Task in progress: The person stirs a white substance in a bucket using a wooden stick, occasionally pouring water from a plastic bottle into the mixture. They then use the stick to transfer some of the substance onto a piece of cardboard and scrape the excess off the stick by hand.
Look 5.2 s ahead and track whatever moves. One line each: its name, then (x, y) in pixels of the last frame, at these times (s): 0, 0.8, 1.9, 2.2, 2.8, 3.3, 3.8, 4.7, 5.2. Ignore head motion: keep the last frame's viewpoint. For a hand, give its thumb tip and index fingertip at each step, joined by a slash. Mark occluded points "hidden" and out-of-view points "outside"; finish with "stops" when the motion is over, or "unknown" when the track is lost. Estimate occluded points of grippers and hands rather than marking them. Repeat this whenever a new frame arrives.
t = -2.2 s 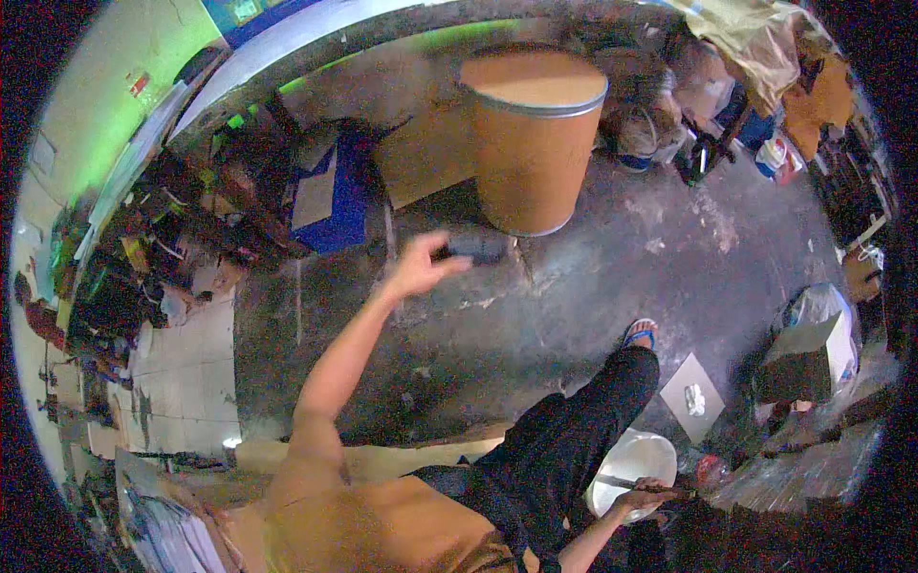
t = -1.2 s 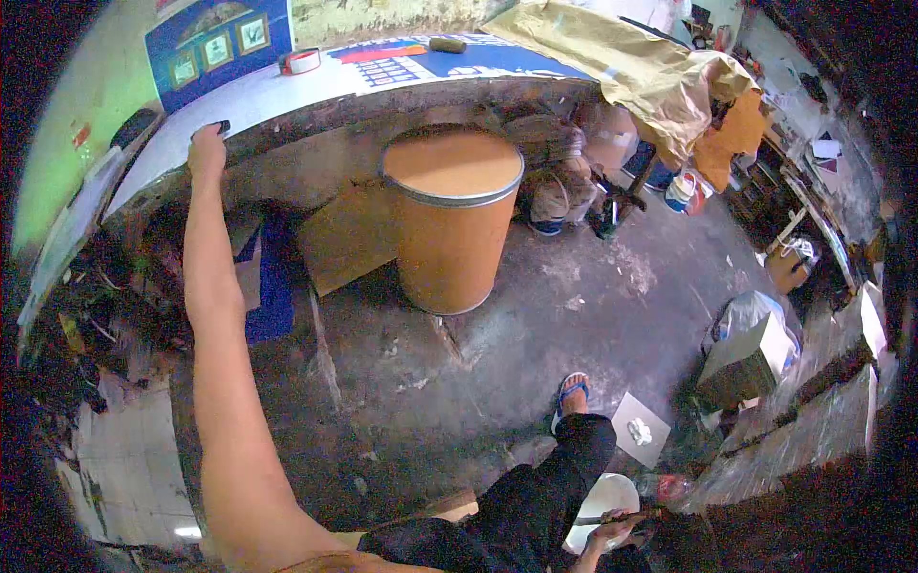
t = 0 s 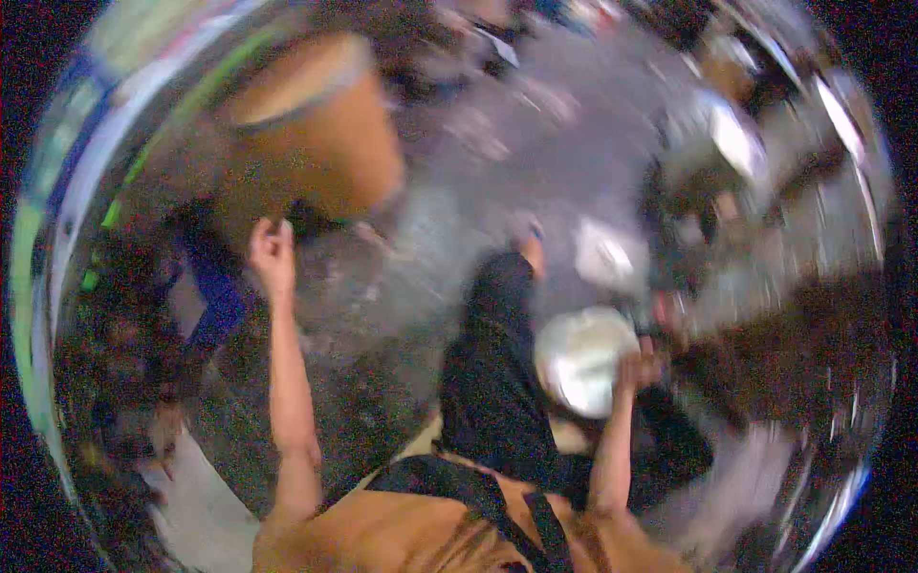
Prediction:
long wooden stirring stick: (631, 358) (649, 359) (672, 336) (662, 346) (656, 338) (647, 344) (644, 350) (678, 342) (652, 348)
left hand: (286, 227)/(268, 219) (664, 206)/(659, 188) (668, 210)/(663, 198) (666, 209)/(662, 198) (657, 203)/(651, 189) (656, 203)/(648, 189) (658, 203)/(654, 191) stops
right hand: (641, 347)/(645, 343) (685, 356)/(653, 358) (700, 348)/(671, 337) (699, 351)/(665, 349) (676, 350)/(649, 339) (670, 348)/(643, 340) (670, 356)/(642, 348) (729, 347)/(697, 342) (702, 341)/(674, 342)

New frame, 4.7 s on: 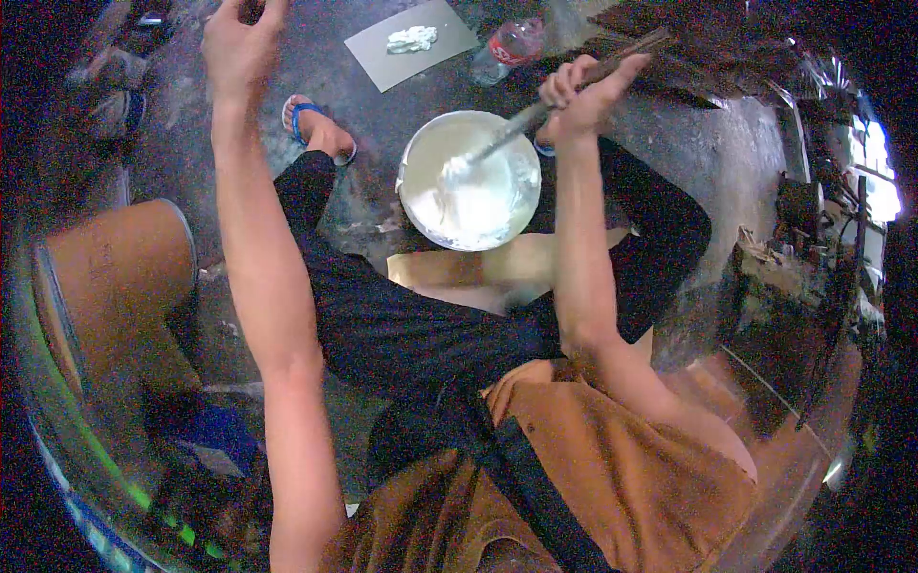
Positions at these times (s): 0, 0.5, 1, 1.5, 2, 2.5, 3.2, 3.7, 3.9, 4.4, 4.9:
long wooden stirring stick: (552, 105) (524, 126) (502, 135) (504, 130) (505, 131) (516, 131) (509, 141) (529, 132) (522, 136) (521, 143) (533, 141)
right hand: (650, 66)/(584, 83) (594, 67)/(550, 94) (551, 84)/(516, 114) (579, 78)/(530, 103) (559, 105)/(514, 123) (567, 112)/(520, 129) (567, 107)/(523, 127) (640, 106)/(581, 115) (608, 108)/(556, 117) (612, 114)/(560, 122) (639, 121)/(581, 127)

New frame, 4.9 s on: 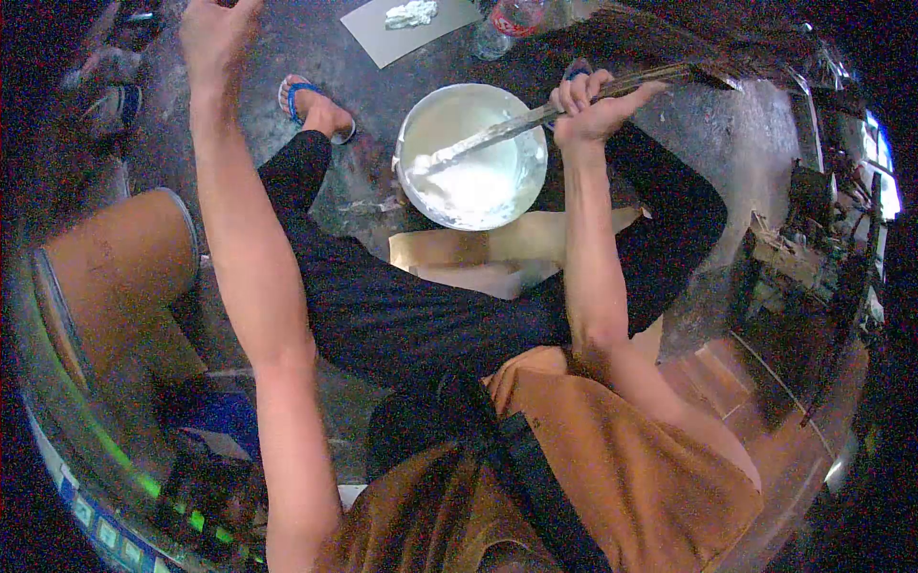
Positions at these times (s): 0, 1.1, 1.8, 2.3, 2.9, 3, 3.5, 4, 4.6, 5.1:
long wooden stirring stick: (545, 112) (519, 109) (530, 113) (536, 116) (517, 114) (519, 116) (505, 113) (510, 103) (509, 98) (543, 148)
right hand: (664, 91)/(599, 96) (595, 66)/(544, 88) unknown

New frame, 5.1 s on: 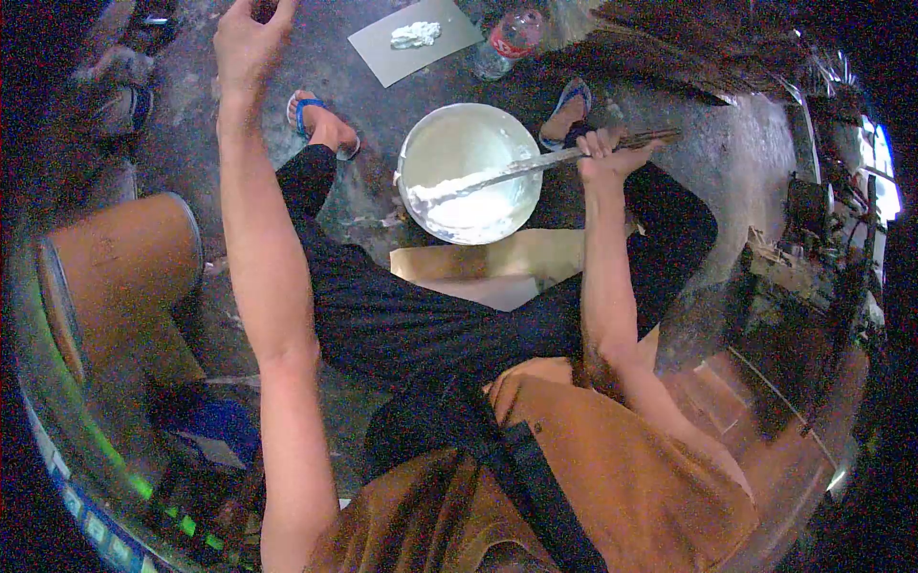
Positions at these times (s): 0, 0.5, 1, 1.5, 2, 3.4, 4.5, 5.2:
long wooden stirring stick: (542, 162) (552, 172) (615, 99) outside outside outside (510, 112) (499, 145)
right hand: (667, 146)/(620, 139) (687, 177)/(647, 164) (778, 143)/(742, 111) outside outside unknown

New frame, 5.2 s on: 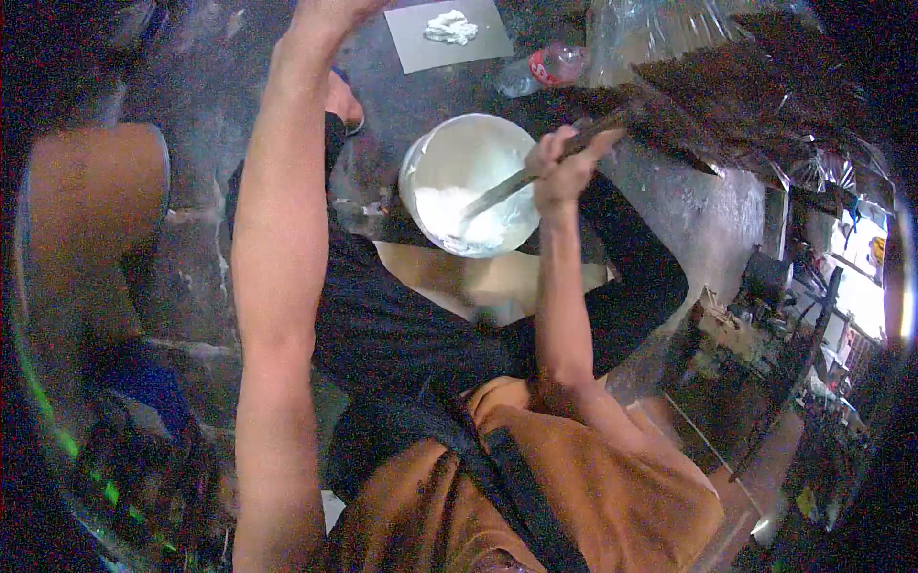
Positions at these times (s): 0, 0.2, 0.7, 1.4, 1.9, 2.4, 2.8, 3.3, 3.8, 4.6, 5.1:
long wooden stirring stick: (542, 166) (564, 139) (545, 152) (554, 166) (577, 155) (584, 150) (573, 165) (580, 145) (588, 155) (559, 149) (571, 146)
right hand: (620, 139)/(563, 156) (640, 141)/(580, 138) (614, 152)/(557, 152) (638, 132)/(576, 145) (669, 134)/(599, 147) (682, 137)/(614, 135) (663, 155)/(596, 158) (677, 127)/(601, 132) (654, 160)/(590, 150) (640, 124)/(570, 134) (658, 128)/(590, 135)

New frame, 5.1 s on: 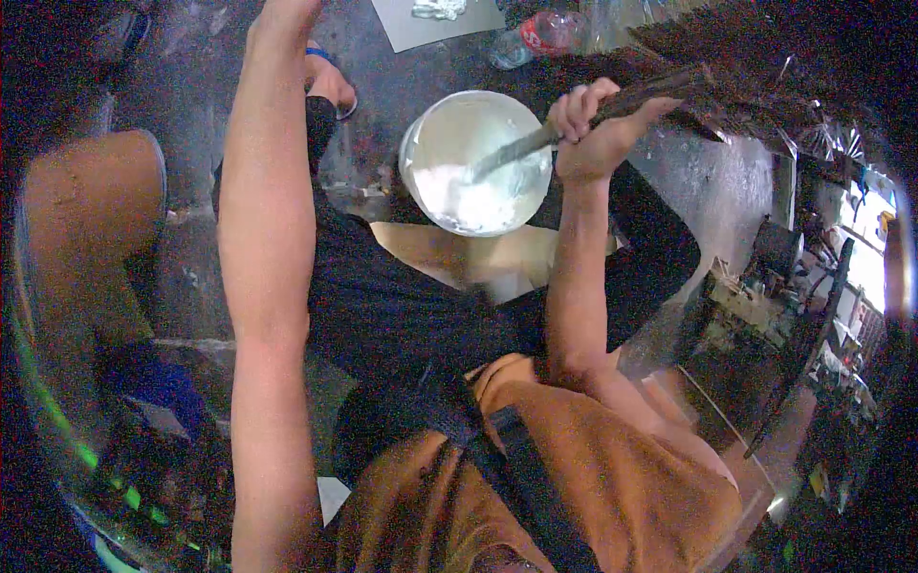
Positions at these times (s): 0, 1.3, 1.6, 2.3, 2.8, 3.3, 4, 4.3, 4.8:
long wooden stirring stick: (571, 126) (553, 122) (549, 101) (562, 129) (583, 130) (587, 126) (529, 96) (573, 89) (610, 98)
right hand: (661, 104)/(590, 113) (643, 95)/(583, 106) (626, 98)/(566, 95) (642, 88)/(582, 103) (676, 97)/(620, 105) (678, 105)/(616, 106) (560, 86)/(514, 98) (625, 67)/(570, 77) (668, 95)/(609, 94)

